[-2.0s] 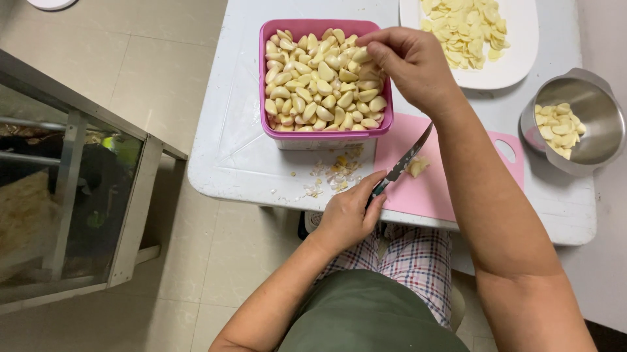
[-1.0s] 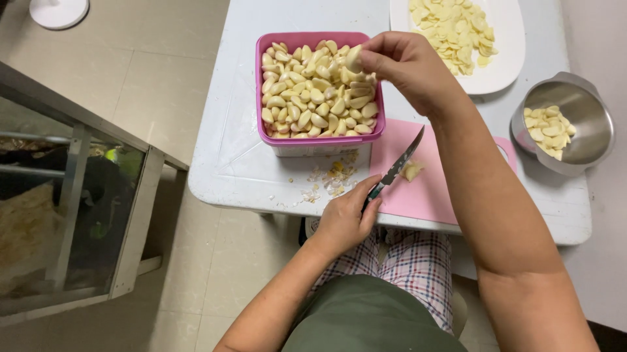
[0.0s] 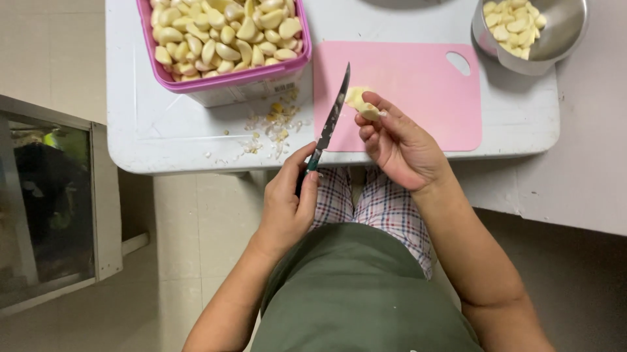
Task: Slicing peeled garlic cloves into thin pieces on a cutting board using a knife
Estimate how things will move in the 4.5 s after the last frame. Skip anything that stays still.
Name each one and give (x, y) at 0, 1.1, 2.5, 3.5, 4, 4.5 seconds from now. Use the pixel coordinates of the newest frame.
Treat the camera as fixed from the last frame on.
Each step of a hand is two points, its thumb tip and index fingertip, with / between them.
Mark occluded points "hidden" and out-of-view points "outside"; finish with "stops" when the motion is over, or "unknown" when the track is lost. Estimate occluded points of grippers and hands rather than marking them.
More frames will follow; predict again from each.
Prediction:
knife with dark green handle: (324, 137) (312, 167) (312, 158) (344, 124) (376, 100) (341, 118)
peeled garlic clove: (369, 111) (339, 130) (338, 129) (377, 134) (374, 136) (399, 112)
left hand: (310, 171)/(316, 142) (298, 209)/(308, 178) (289, 207)/(305, 165) (341, 172)/(333, 151) (356, 142)/(352, 132) (333, 158)/(334, 151)
right hand: (382, 117)/(366, 98) (338, 136)/(340, 125) (337, 135)/(340, 124) (384, 137)/(378, 120) (387, 134)/(378, 124) (413, 113)/(408, 103)

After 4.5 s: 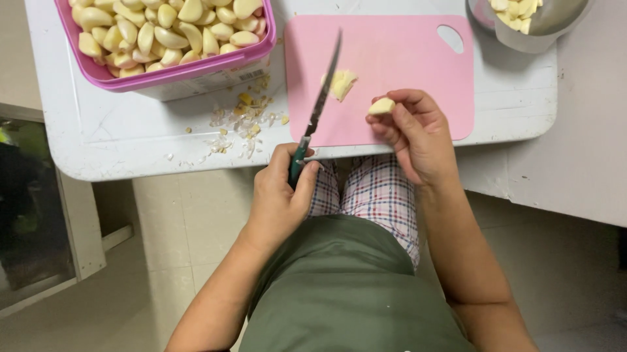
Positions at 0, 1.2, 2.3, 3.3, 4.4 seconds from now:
knife with dark green handle: (315, 117) (334, 137) (339, 135) (342, 128) (334, 124)
peeled garlic clove: (381, 107) (357, 95) stops
left hand: (308, 163)/(309, 156) (314, 187)/(323, 148) (310, 200)/(325, 148) (313, 191)/(329, 140) (310, 182)/(323, 136)
right hand: (397, 108)/(391, 95) (358, 102)/(365, 93) (360, 102)/(367, 94) (358, 101)/(366, 92) (356, 101)/(364, 88)

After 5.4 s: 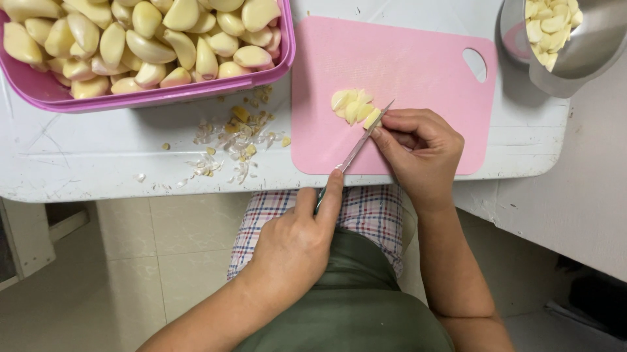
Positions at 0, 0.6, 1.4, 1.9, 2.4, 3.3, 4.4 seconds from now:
left hand: (311, 225)/(334, 173) (307, 226)/(332, 174) (316, 205)/(337, 156) (306, 226)/(329, 174) (302, 231)/(329, 179) (310, 221)/(334, 170) (309, 216)/(329, 166)

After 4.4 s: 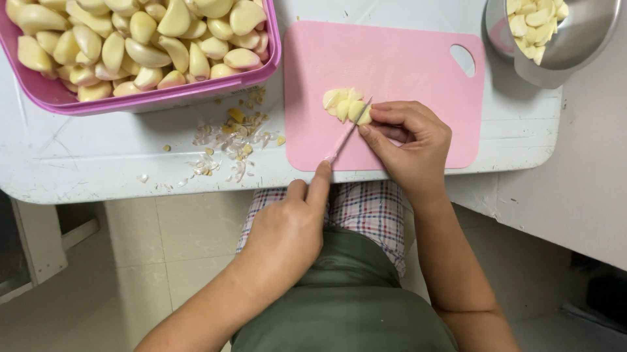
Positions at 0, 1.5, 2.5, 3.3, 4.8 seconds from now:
knife with dark green handle: (335, 152) (340, 155) (349, 140) (334, 155) (335, 154)
left hand: (305, 212)/(323, 163) (305, 220)/(327, 168) (320, 195)/(337, 151) (304, 217)/(321, 167) (305, 214)/(323, 165)

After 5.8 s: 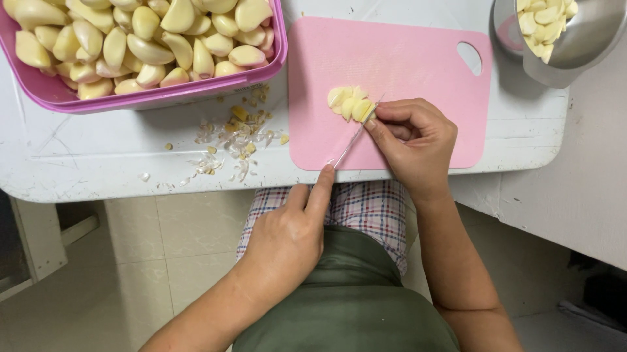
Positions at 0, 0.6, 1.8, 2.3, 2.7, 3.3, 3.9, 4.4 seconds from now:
knife with dark green handle: (341, 156) (343, 152) (341, 145) (341, 154) (343, 152) (342, 154) (349, 145) (347, 145)
left hand: (307, 218)/(327, 167) (308, 214)/(330, 164) (312, 205)/(328, 155) (311, 216)/(328, 166) (310, 214)/(329, 163) (309, 215)/(328, 166) (317, 207)/(335, 157) (313, 204)/(334, 155)

